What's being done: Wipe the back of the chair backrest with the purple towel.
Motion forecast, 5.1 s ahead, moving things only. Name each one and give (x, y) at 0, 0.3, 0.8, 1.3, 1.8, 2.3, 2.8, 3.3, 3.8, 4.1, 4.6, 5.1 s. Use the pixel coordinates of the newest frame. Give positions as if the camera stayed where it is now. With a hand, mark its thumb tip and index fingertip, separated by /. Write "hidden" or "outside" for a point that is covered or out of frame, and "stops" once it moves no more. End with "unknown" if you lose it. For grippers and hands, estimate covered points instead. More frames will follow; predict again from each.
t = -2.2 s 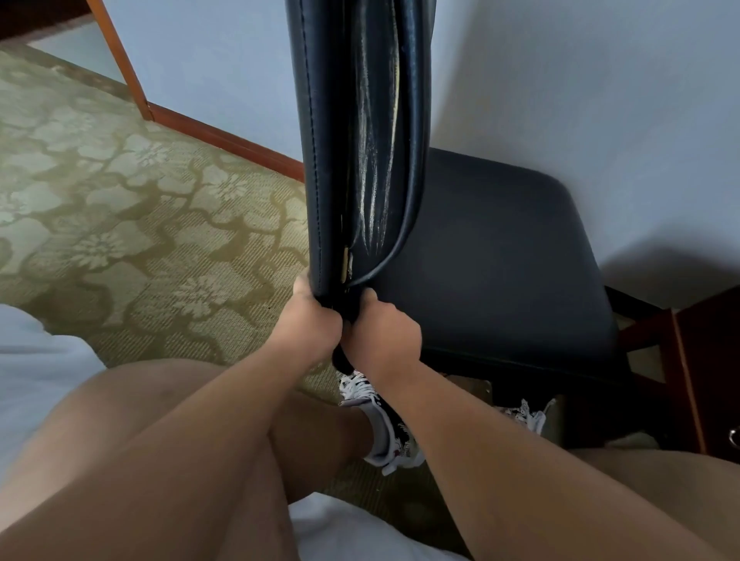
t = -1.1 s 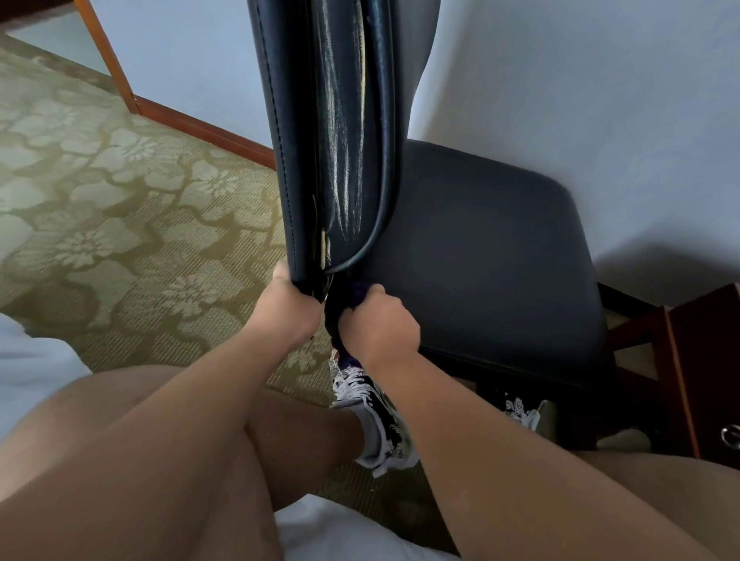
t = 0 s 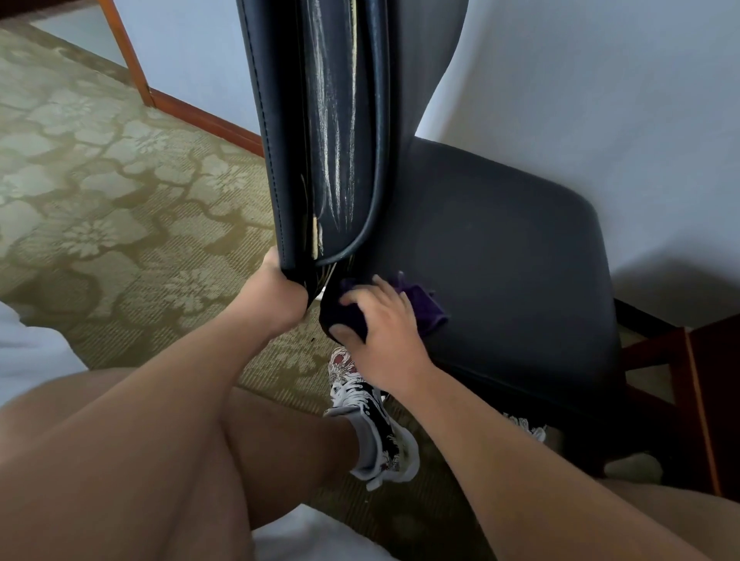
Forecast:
purple towel: (416, 307) (416, 275) (432, 286) (438, 261) (428, 271) (426, 263) (434, 220) (479, 225) (423, 237) (423, 258) (449, 210) (413, 266)
black leather swivel chair: (393, 214) (390, 206) (391, 197) (390, 187) (389, 186) (393, 187) (385, 162) (390, 163) (384, 162) (385, 164) (382, 158) (384, 177)
left hand: (293, 296)/(298, 275) (297, 291)/(306, 279) (298, 284)/(309, 269) (295, 293)/(304, 274) (293, 285)/(303, 273) (293, 282)/(305, 268) (286, 266)/(299, 253) (286, 267)/(301, 255) (286, 266)/(301, 253) (286, 266)/(299, 252) (287, 262)/(297, 250) (287, 259)/(300, 244)
right hand: (336, 323)/(343, 296) (336, 285)/(337, 281) (340, 262)/(347, 262) (358, 250)/(359, 241) (349, 256)/(350, 256) (341, 272)/(349, 274) (371, 204)/(368, 206) (425, 177)/(432, 176) (361, 220)/(358, 226) (341, 254)/(344, 253) (397, 184)/(395, 183) (345, 254)/(343, 254)

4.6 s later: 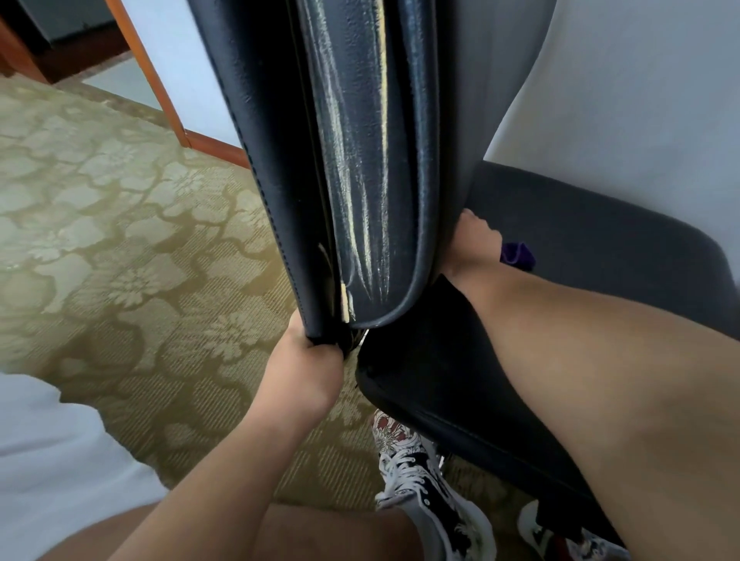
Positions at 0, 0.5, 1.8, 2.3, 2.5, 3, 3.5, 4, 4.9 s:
purple towel: (515, 256) (477, 335) (482, 488) (531, 447) (684, 468) (535, 485) (457, 471) (416, 431) (409, 410)
black leather swivel chair: (434, 214) (438, 237) (496, 303) (479, 301) (482, 297) (500, 288) (484, 274) (470, 263) (461, 252)
left hand: (324, 350)/(335, 335) (324, 347)/(339, 323) (378, 437)/(361, 395) (363, 438)/(355, 392) (374, 453)/(361, 404) (393, 491)/(371, 423) (385, 512)/(379, 422) (379, 487)/(372, 437) (367, 462)/(368, 420)
right hand: (447, 229)/(444, 225) (392, 323)/(388, 320) (397, 440)/(423, 384) (541, 465)/(547, 415) (701, 490)/(715, 445) (542, 491)/(557, 494) (461, 471)/(462, 490) (415, 449)/(403, 432) (426, 369)/(416, 354)

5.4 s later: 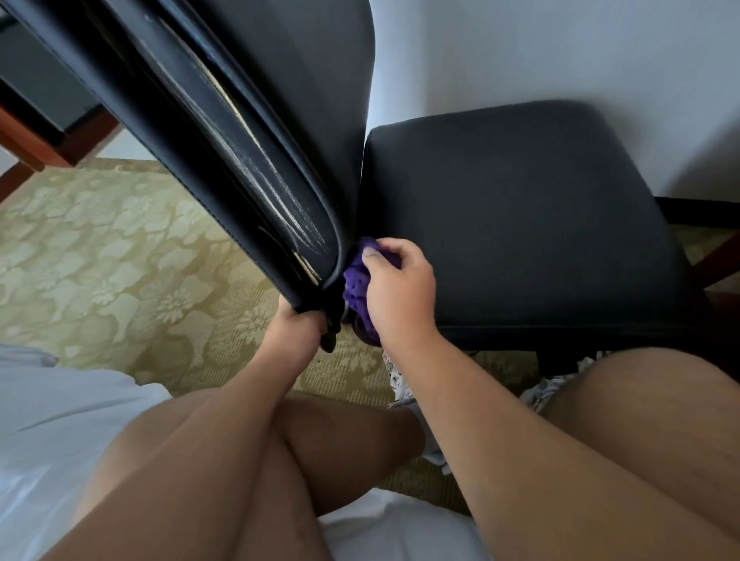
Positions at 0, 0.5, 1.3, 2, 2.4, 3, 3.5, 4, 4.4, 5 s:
purple towel: (360, 286) (368, 276) (352, 318) (408, 316) (352, 360) (346, 373) (348, 383) (344, 339) (340, 395) (341, 381)
left hand: (320, 328)/(323, 305) (319, 331)/(322, 311) (318, 335)/(319, 311) (316, 335)/(315, 303) (317, 330)/(318, 298) (317, 341)/(319, 297) (319, 337)/(318, 299) (327, 336)/(330, 304) (324, 334)/(323, 305) (314, 341)/(320, 321)
right hand: (371, 250)/(369, 245) (378, 255)/(383, 247) (343, 320)/(333, 302) (350, 325)/(339, 296) (348, 342)/(342, 322) (342, 340)/(336, 323) (342, 353)/(347, 334) (339, 324)/(346, 304) (344, 326)/(342, 317) (344, 337)/(350, 319)

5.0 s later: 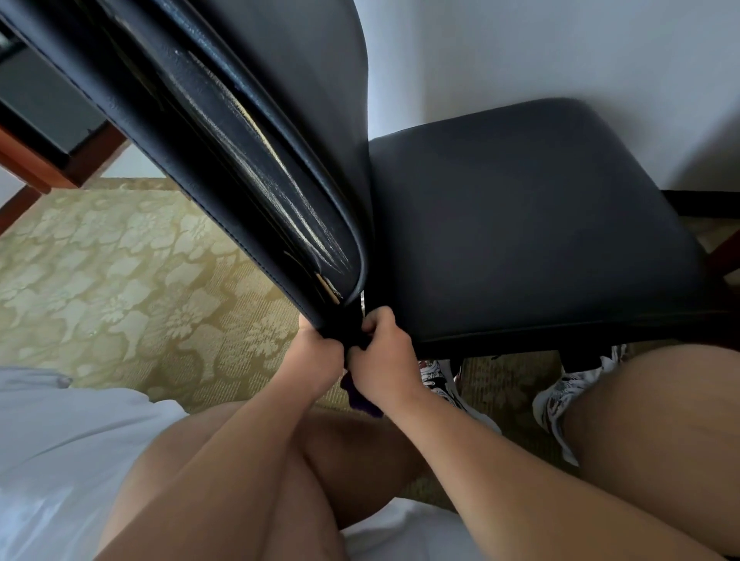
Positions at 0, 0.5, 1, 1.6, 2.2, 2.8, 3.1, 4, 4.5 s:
purple towel: (356, 391) (361, 342) (359, 366) (362, 345) (403, 358) (398, 380) (391, 380) (387, 384) (382, 372)
black leather swivel chair: (364, 191) (364, 190) (363, 187) (366, 182) (372, 184) (377, 179) (382, 176) (384, 173) (386, 168)
left hand: (327, 353)/(332, 331) (332, 354)/(338, 327) (328, 356)/(325, 339) (340, 347)/(344, 336) (337, 336)/(322, 296) (338, 317)/(313, 250) (355, 272)/(344, 252) (365, 280)/(334, 249) (360, 281)/(348, 263)
right hand: (357, 347)/(362, 329) (355, 341)/(357, 322) (361, 333)/(367, 315) (360, 326)/(358, 296) (392, 327)/(383, 316) (389, 329)/(385, 306) (394, 325)/(406, 307) (386, 316)/(387, 303) (384, 314)/(379, 301)

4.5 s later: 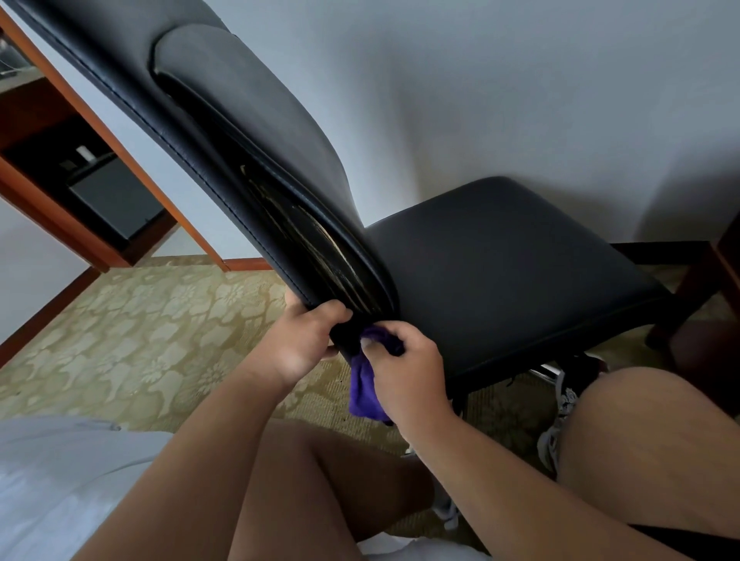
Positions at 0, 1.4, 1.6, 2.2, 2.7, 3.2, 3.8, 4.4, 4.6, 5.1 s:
purple towel: (367, 376) (351, 366) (354, 378) (393, 368) (381, 389) (384, 347) (368, 313) (381, 326) (378, 319) (377, 361)
left hand: (347, 310)/(344, 303) (350, 269)/(341, 278) (355, 270)/(338, 277) (334, 293)/(302, 241) (330, 290)/(310, 246) (333, 290)/(320, 257) (337, 288)/(315, 253) (340, 287)/(315, 253) (340, 287)/(319, 255) (331, 286)/(316, 254)
right hand: (367, 336)/(363, 327) (352, 317)/(349, 300) (361, 328)/(357, 310) (409, 325)/(417, 322) (392, 353)/(395, 345) (396, 316)/(399, 303) (373, 278)/(374, 268) (385, 292)/(386, 284) (385, 290)/(391, 281) (392, 307)/(394, 312)

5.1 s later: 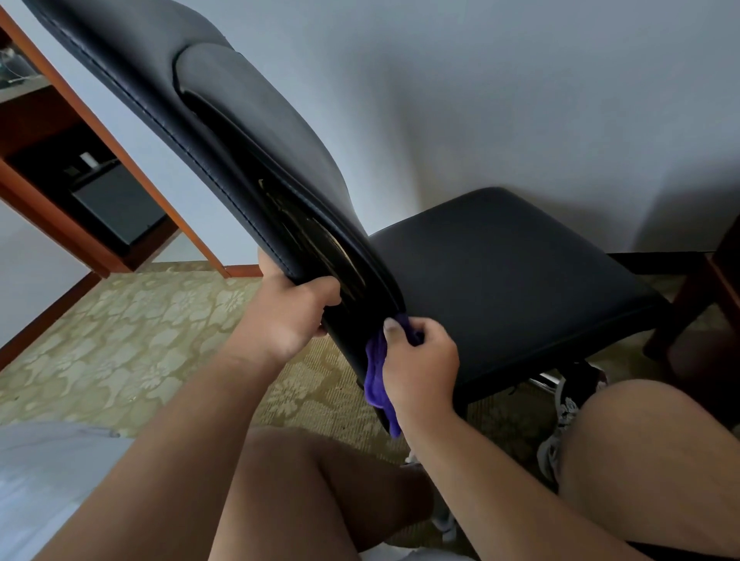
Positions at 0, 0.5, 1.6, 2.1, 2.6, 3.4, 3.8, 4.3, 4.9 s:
purple towel: (378, 370) (378, 370) (385, 411) (375, 350) (351, 327) (337, 329) (339, 349) (340, 361) (338, 317)
black leather swivel chair: (367, 251) (366, 252) (363, 250) (361, 250) (359, 248) (359, 245) (360, 244) (359, 244) (347, 240)
left hand: (335, 298)/(320, 265) (334, 300)/(321, 268) (331, 300)/(319, 268) (330, 298)/(317, 270) (331, 298)/(323, 274) (322, 297)/(332, 299) (324, 294)/(334, 295) (321, 296)/(334, 292) (299, 261)/(296, 241)
right hand: (393, 317)/(395, 322) (393, 333)/(396, 325) (399, 365)/(395, 371) (382, 336)/(391, 323) (353, 301)/(361, 295) (348, 311)/(348, 286) (346, 321)/(339, 295) (351, 320)/(353, 300) (347, 305)/(347, 286)

